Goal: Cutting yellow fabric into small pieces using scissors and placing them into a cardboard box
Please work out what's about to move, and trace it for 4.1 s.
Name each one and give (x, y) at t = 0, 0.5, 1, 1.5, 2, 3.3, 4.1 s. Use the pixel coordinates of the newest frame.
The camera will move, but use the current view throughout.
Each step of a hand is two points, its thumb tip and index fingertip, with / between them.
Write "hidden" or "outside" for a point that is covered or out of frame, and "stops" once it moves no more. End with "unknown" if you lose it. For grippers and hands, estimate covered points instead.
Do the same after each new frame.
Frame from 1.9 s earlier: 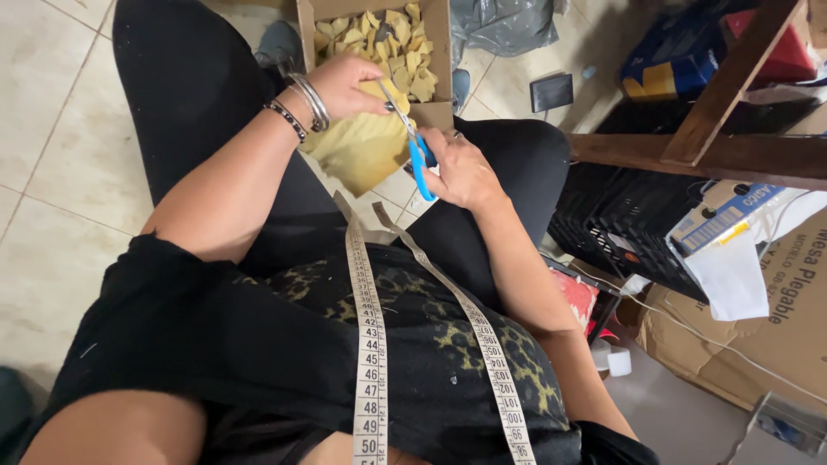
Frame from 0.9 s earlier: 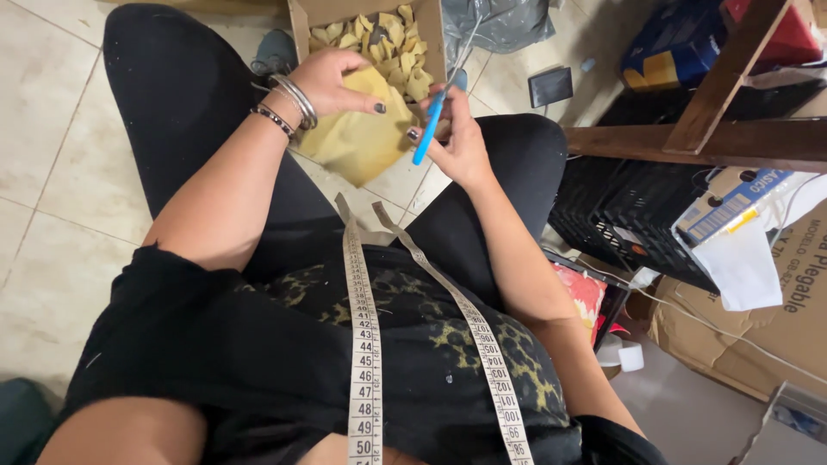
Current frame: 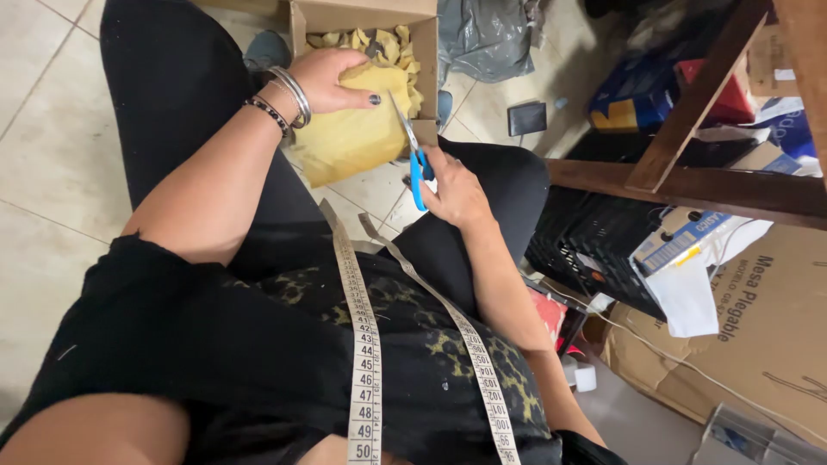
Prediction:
blue-handled scissors: (413, 150) (408, 145) (401, 143) (400, 148) (398, 140) (420, 164) (412, 121)
piece of yellow fabric: (354, 132) (351, 143) (347, 152) (346, 158) (342, 152) (361, 176) (349, 151)
left hand: (379, 101)/(367, 64) (388, 103)/(362, 93) (385, 116)/(365, 106) (384, 124)/(380, 117) (374, 110)/(374, 91) (382, 144)/(377, 136) (367, 117)/(337, 108)
right hand: (414, 178)/(421, 151) (409, 171)/(416, 148) (399, 172)/(406, 146) (396, 176)/(403, 149) (396, 163)/(399, 164) (429, 184)/(423, 163) (413, 142)/(412, 135)

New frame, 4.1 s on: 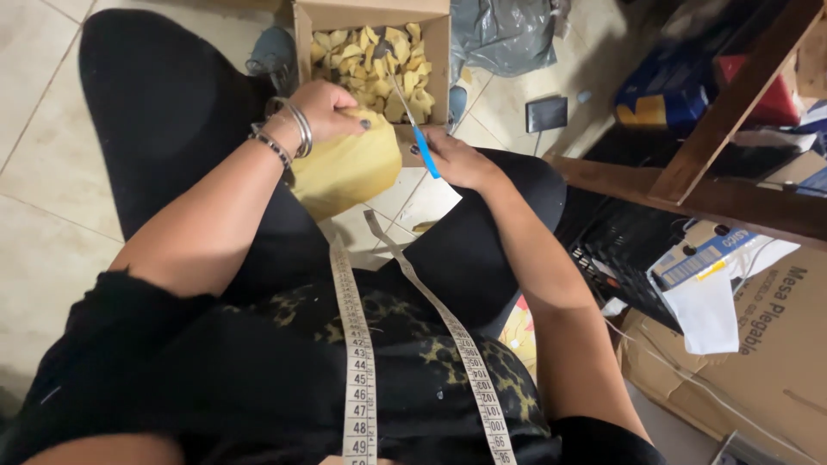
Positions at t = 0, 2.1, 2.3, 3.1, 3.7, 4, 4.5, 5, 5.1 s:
blue-handled scissors: (416, 129) hidden hidden hidden (455, 180) (397, 119) (467, 128) (535, 137) (527, 141)
piece of yellow fabric: (349, 163) hidden hidden hidden (411, 225) (398, 210) (393, 198) (413, 89) (418, 99)
right hand: (416, 153)/(416, 144) (439, 25)/(426, 13) (426, 63)/(417, 56) (454, 70)/(455, 69) (474, 168)/(463, 151) (429, 201)/(418, 176) (421, 189)/(410, 166) (520, 141)/(504, 118) (492, 145)/(502, 121)

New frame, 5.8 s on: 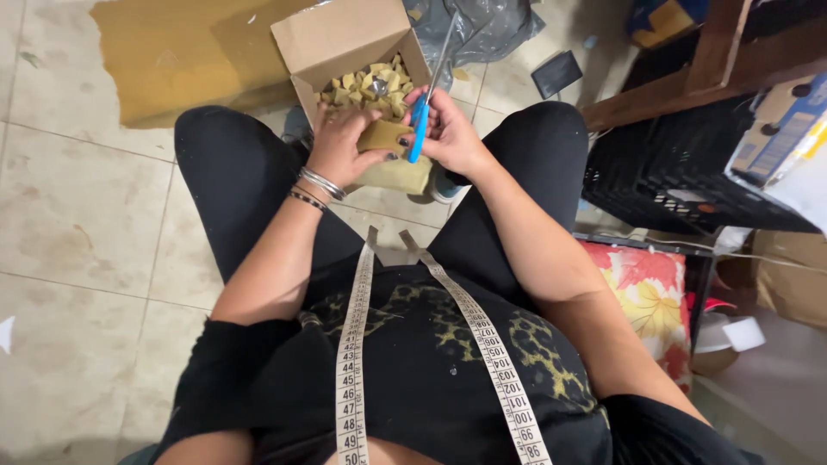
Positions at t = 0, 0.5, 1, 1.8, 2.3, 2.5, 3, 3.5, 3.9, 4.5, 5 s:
blue-handled scissors: (425, 101) (414, 151) (395, 149) (391, 150) (393, 160) (388, 154) (381, 159) (387, 149) (393, 155) (387, 150) (376, 149)
piece of yellow fabric: (390, 152) (357, 149) (355, 155) (349, 157) (353, 168) (352, 166) (352, 172) (349, 148) (348, 149) (353, 164) (350, 162)
left hand: (393, 153)/(383, 119) (357, 126)/(353, 122) (357, 127)/(354, 123) (354, 125)/(338, 143) (361, 136)/(332, 139) (353, 128)/(335, 131) (358, 139)/(343, 143) (351, 125)/(342, 112) (344, 113)/(326, 129) (361, 130)/(338, 137) (354, 126)/(328, 134)
right hand: (402, 140)/(408, 102) (426, 180)/(425, 149) (405, 175)/(403, 152) (400, 165)/(397, 165) (404, 189)/(400, 156) (398, 177)/(399, 163) (392, 178)/(392, 177) (400, 165)/(398, 167) (409, 181)/(405, 151) (398, 173)/(396, 157) (384, 168)/(391, 170)

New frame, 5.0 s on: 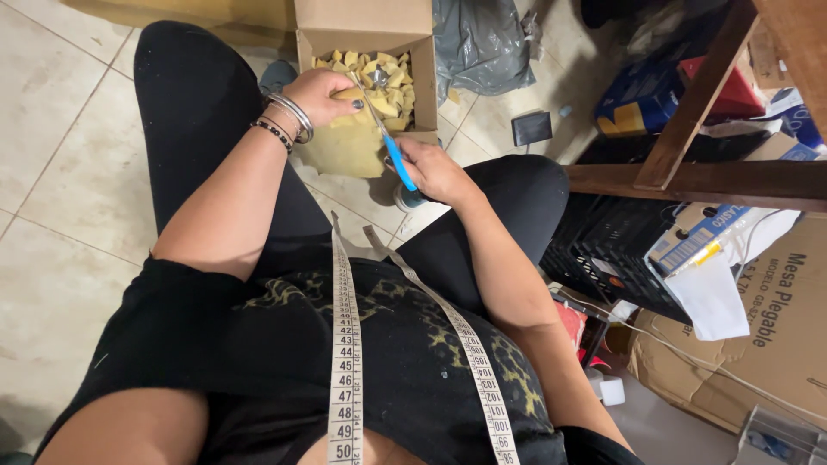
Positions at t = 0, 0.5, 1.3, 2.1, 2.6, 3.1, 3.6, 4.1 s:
blue-handled scissors: (386, 137) (387, 136) (421, 120) (440, 110) (388, 146) (381, 141) (395, 138) (399, 145)
piece of yellow fabric: (344, 139) (346, 141) (373, 124) (396, 125) (337, 95) (343, 105) (341, 102) (350, 123)
left hand: (359, 105)/(332, 103) (364, 113)/(349, 113) (376, 91)/(370, 72) (402, 170)/(393, 103) (331, 98)/(327, 81) (329, 90)/(337, 79) (328, 95)/(335, 71) (349, 139)/(355, 109)
right hand: (390, 159)/(391, 162) (390, 159)/(395, 164) (400, 134)/(413, 114) (408, 128)/(420, 100) (386, 175)/(393, 156) (377, 158)/(382, 172) (393, 160)/(397, 167) (398, 180)/(405, 150)

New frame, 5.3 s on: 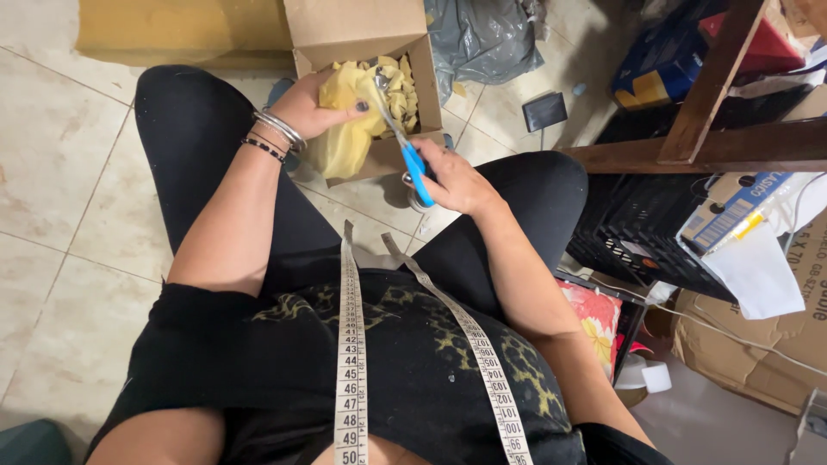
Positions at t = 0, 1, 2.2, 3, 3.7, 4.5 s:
blue-handled scissors: (403, 143) (395, 139) (394, 147) (404, 134) (391, 137) (386, 138)
piece of yellow fabric: (345, 121) (353, 135) (350, 132) (337, 106) (348, 123) (340, 124)
left hand: (366, 107)/(358, 98) (375, 135)/(363, 124) (364, 126)/(360, 113) (352, 91)/(346, 72) (366, 106)/(362, 101) (361, 108)/(353, 100)
right hand: (407, 176)/(408, 149) (398, 160)/(401, 156) (395, 177)/(399, 165) (403, 164)/(402, 145) (395, 160)/(402, 155) (387, 155)/(389, 160)

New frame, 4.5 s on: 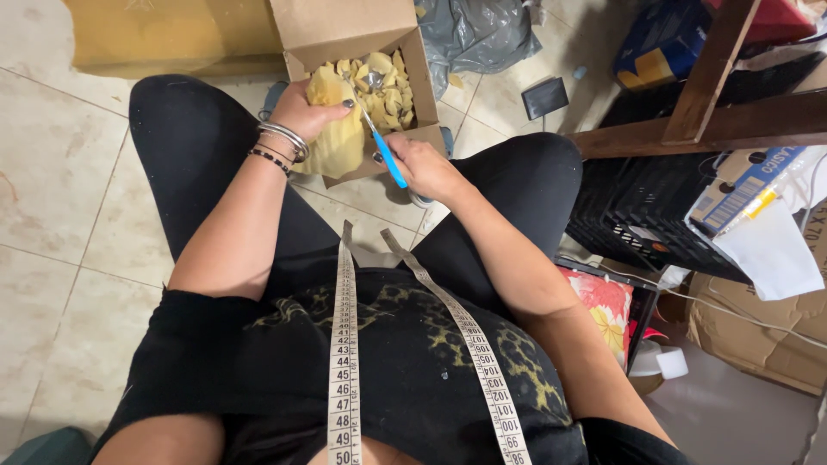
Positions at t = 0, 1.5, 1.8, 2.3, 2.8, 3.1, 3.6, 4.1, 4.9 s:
blue-handled scissors: (377, 138) (385, 139) (384, 138) (386, 139) (384, 140) (387, 136) (464, 96) (467, 88) (438, 125)
piece of yellow fabric: (332, 127) (337, 124) (339, 124) (339, 129) (338, 129) (335, 123) (363, 97) (383, 79) (369, 110)
left hand: (351, 109)/(343, 101) (356, 116)/(354, 103) (355, 114)/(352, 100) (358, 124)/(355, 109) (357, 128)/(347, 104) (352, 117)/(340, 95) (340, 74)/(341, 61) (346, 80)/(312, 48) (350, 121)/(342, 62)
right hand: (378, 155)/(382, 159) (386, 162)/(384, 159) (389, 159)/(382, 160) (387, 163)/(384, 161) (388, 160)/(386, 166) (390, 157)/(385, 160) (435, 111)/(446, 86) (431, 110)/(458, 80) (436, 151)/(440, 118)

